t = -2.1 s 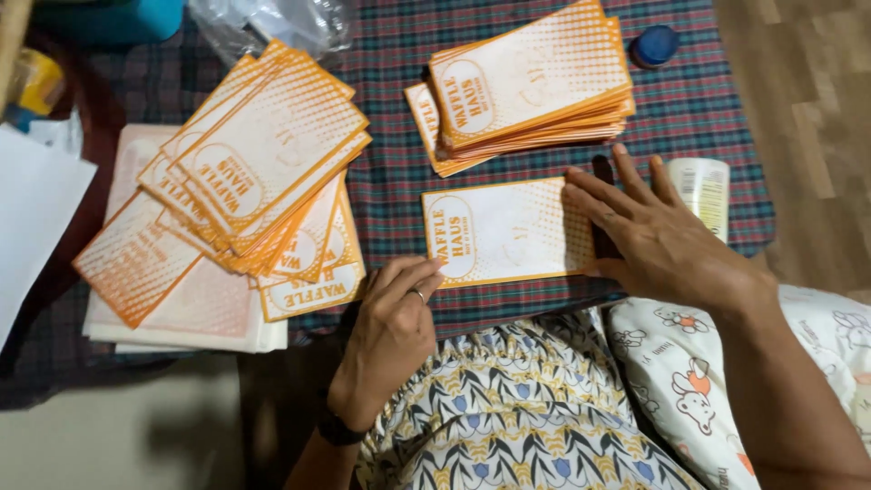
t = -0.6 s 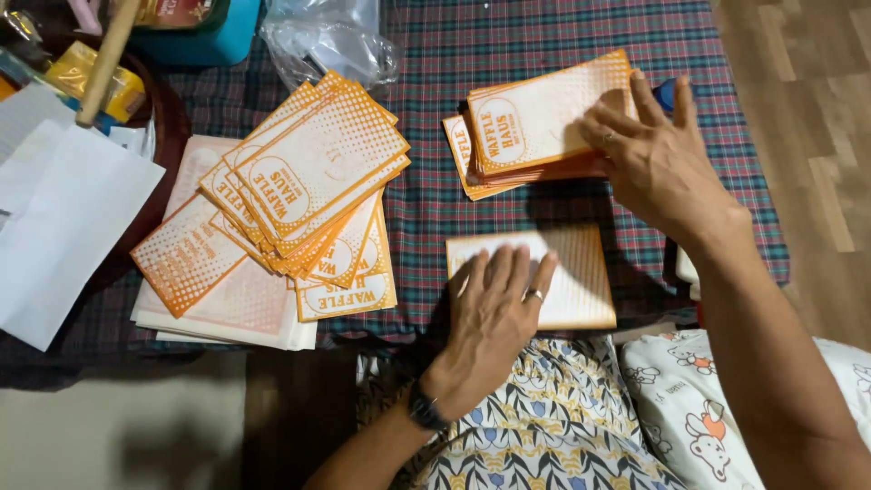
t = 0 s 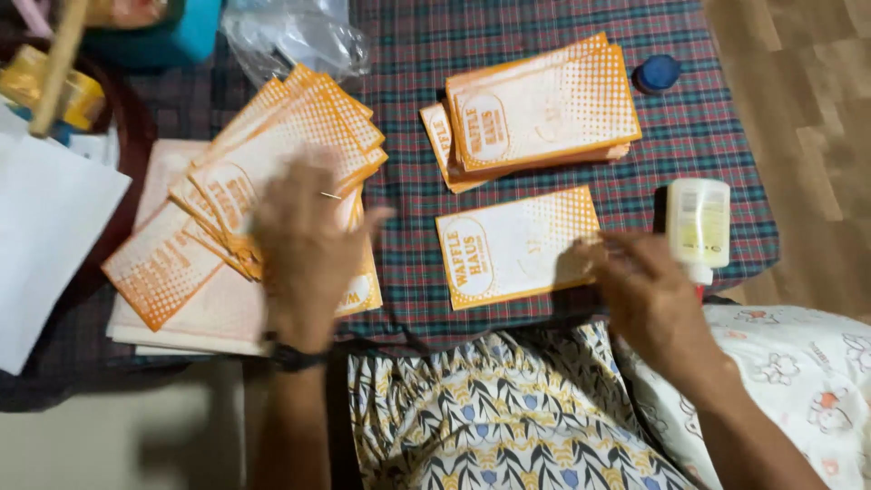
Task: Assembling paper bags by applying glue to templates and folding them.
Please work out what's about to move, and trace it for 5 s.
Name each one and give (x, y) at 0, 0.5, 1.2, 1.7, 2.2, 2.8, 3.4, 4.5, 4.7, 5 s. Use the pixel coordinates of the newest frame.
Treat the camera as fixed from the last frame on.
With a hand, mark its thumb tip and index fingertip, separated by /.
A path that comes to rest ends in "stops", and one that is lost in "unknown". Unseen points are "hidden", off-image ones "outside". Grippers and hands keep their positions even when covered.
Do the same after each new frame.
white glue bottle with red tip: (698, 226) (698, 226) (698, 226) (698, 226) (702, 220) (729, 205) (689, 211) (742, 242) (731, 247) (704, 248)
left hand: (391, 210)/(345, 162) (498, 266)/(501, 272) (522, 268)/(518, 249) (547, 266)/(563, 247) (543, 256)/(540, 280) (534, 269)/(539, 213) (561, 263)/(534, 271) (581, 292)/(526, 237) (569, 274)/(526, 238) (562, 275)/(528, 221)
right hand: (588, 272)/(579, 251) (616, 259)/(597, 241) (593, 271)/(561, 248) (603, 278)/(563, 258) (697, 223)/(725, 219) (737, 210)/(776, 188) (672, 229)/(710, 202) (725, 264)/(759, 225) (716, 267)/(750, 238) (691, 267)/(717, 250)

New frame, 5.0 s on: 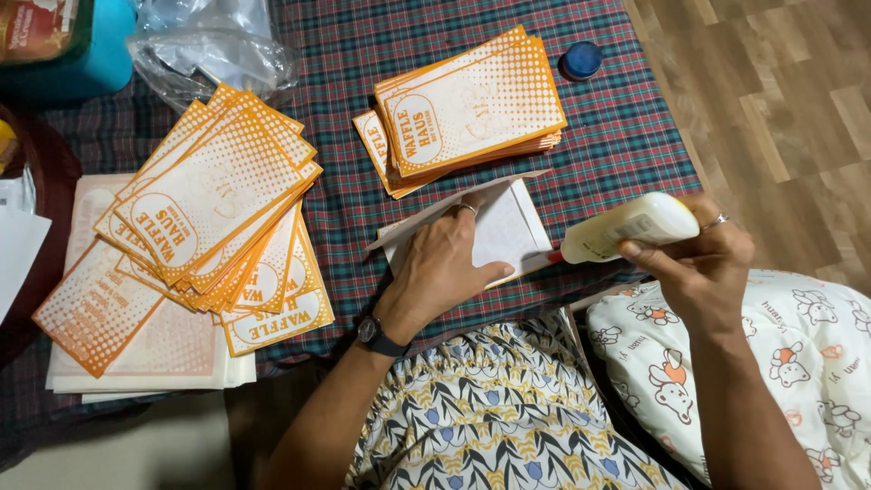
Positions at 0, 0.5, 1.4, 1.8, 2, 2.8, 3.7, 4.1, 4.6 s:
orange and white Waffle Haus paper bag: (463, 234) (465, 231) (463, 256) (458, 259) (454, 259) (457, 257) (460, 261) (459, 264) (465, 258)
white glue bottle with red tip: (627, 229) (516, 276) (631, 218) (618, 216) stops
left hand: (509, 268)/(473, 219) (477, 234)/(476, 206) (476, 337)/(476, 326) (427, 336)/(424, 323) (424, 333)/(421, 313) (424, 326)/(421, 313) (421, 328)/(416, 316) (486, 257)/(494, 242) (408, 267)/(388, 237)
right hand: (626, 247)/(647, 228) (523, 289)/(541, 256) (645, 197)/(669, 165) (551, 291)/(545, 278) (540, 299)/(524, 276) (534, 292)/(524, 278) (546, 283)/(504, 205) (548, 279)/(504, 207) (545, 275)/(500, 204)

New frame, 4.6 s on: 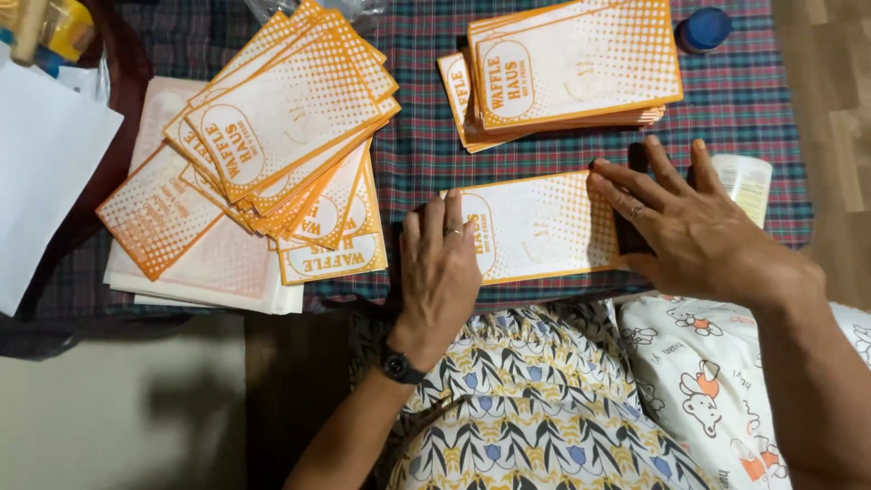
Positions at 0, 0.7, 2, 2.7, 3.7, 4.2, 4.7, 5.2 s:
orange and white Waffle Haus paper bag: (531, 227) (530, 227) (413, 160) (291, 105) stops
orange and white Waffle Haus paper bag: (577, 61) (577, 61) (573, 63) (543, 197) (543, 211) (543, 190) (546, 177) (545, 178)
white glue bottle with red tip: (740, 193) (740, 193) (740, 193) (740, 193) (740, 193) (743, 204) (744, 182) (736, 157)
left hand: (474, 226)/(460, 191) (464, 253)/(462, 238) (285, 171)/(244, 186) (359, 182)/(344, 181) (548, 241)/(552, 238) (600, 214)/(577, 186) (615, 252)/(602, 156) (612, 273)/(601, 157)
right hand: (617, 258)/(588, 175) (611, 270)/(588, 180) (656, 131)/(660, 97) (579, 247)/(562, 237) (668, 232)/(607, 185) (742, 196)/(757, 169) (726, 205)/(778, 177) (713, 172)/(769, 153)

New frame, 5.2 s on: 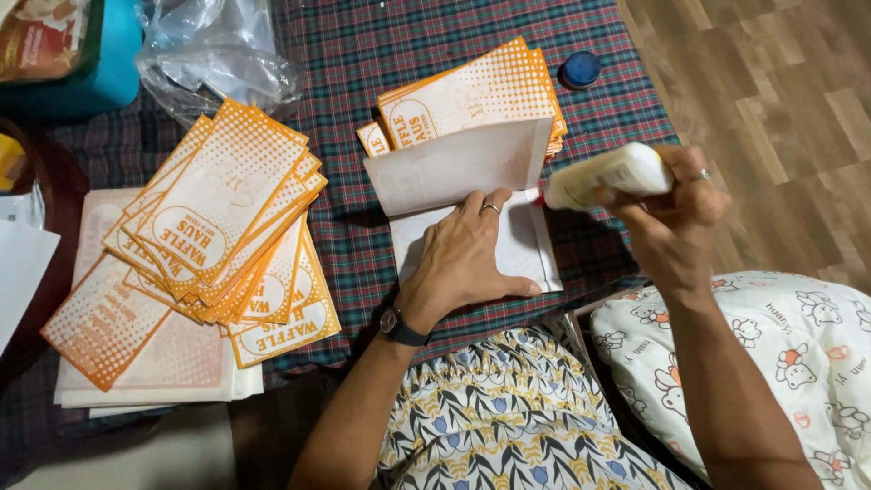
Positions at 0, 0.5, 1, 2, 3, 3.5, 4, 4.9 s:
orange and white Waffle Haus paper bag: (468, 218) (468, 218) (469, 216) (463, 213) (474, 243) stops
white glue bottle with red tip: (607, 178) (638, 256) (631, 257) (585, 208) (625, 188) stops
left hand: (540, 294)/(509, 192) (536, 300)/(508, 191) (519, 280)/(509, 203) (496, 246)/(503, 238) (442, 310)/(439, 289) (441, 306)/(437, 295) (436, 310)/(436, 293) (414, 241)/(398, 214)
right hand: (600, 191)/(639, 168) (644, 276)/(663, 245) (627, 279)/(654, 253) (590, 221)/(611, 163) (552, 292)/(540, 274) (549, 288)/(539, 276) (546, 276)/(527, 219) (551, 277)/(522, 202)

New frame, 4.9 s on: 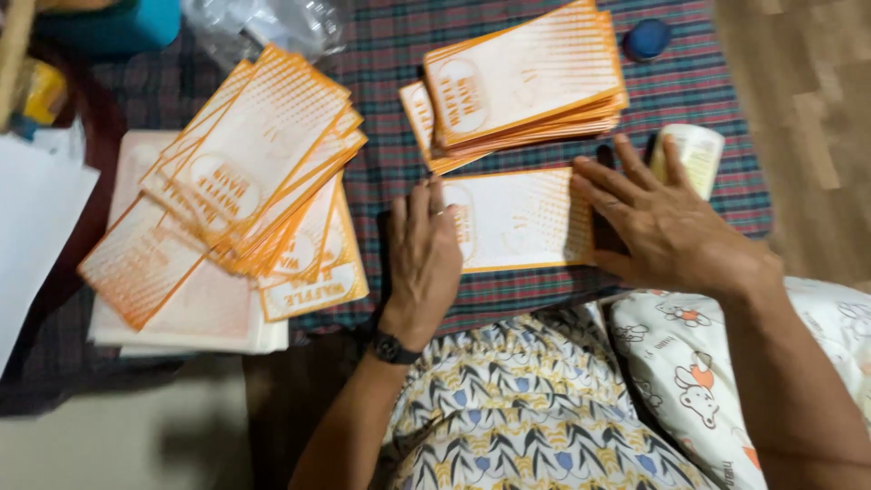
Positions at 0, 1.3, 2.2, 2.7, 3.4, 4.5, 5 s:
orange and white Waffle Haus paper bag: (513, 220) (499, 222) (245, 129) hidden hidden hidden hidden
orange and white Waffle Haus paper bag: (520, 72) (520, 72) (504, 229) (508, 224) (507, 232) (502, 223) (500, 215)
left hand: (452, 209)/(438, 179) (530, 304)/(505, 215) (495, 287)/(484, 245) (495, 285)/(487, 257) (477, 230)/(477, 229) (502, 258)/(507, 235) (545, 231)/(562, 189)
right hand: (590, 259)/(570, 177) (563, 116)/(530, 91) (630, 242)/(590, 215) (644, 244)/(602, 204) (675, 239)/(626, 216) (633, 234)/(604, 179) (597, 266)/(580, 248)

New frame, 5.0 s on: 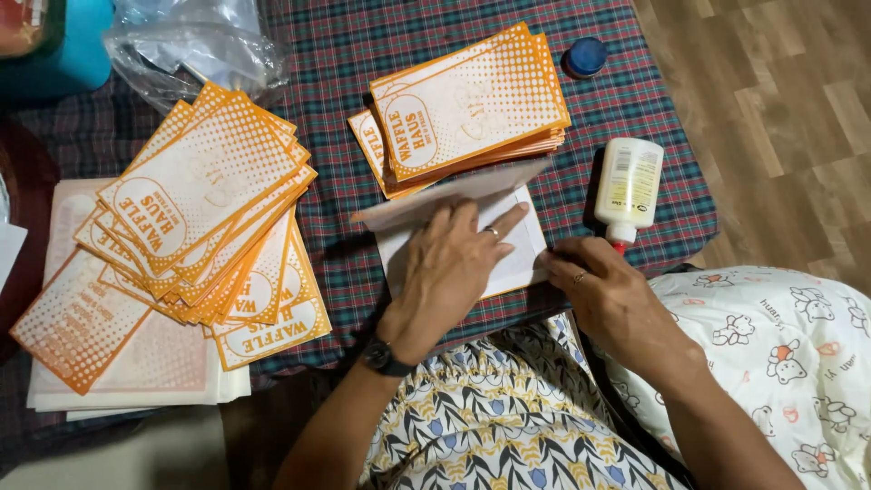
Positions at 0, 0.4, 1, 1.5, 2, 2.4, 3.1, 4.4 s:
orange and white Waffle Haus paper bag: (460, 234) (455, 216) (455, 211) (456, 213) (465, 223) (463, 217) (465, 217) (462, 226)
white glue bottle with red tip: (629, 186) (629, 186) (629, 186) (629, 186) (648, 178) (614, 189) (621, 201) (575, 258)
left hand: (506, 247)/(518, 204) (542, 257)/(516, 207) (542, 291)/(518, 202) (541, 296)/(518, 199) (546, 296)/(498, 192) (535, 297)/(484, 199) (528, 314)/(489, 198) (463, 292)/(487, 240)
right hand: (559, 277)/(541, 261) (551, 284)/(540, 285) (553, 285)/(551, 262) (550, 295)/(557, 247) (629, 199)/(643, 164) (602, 211)/(638, 175) (599, 225)/(632, 190) (563, 280)/(588, 246)

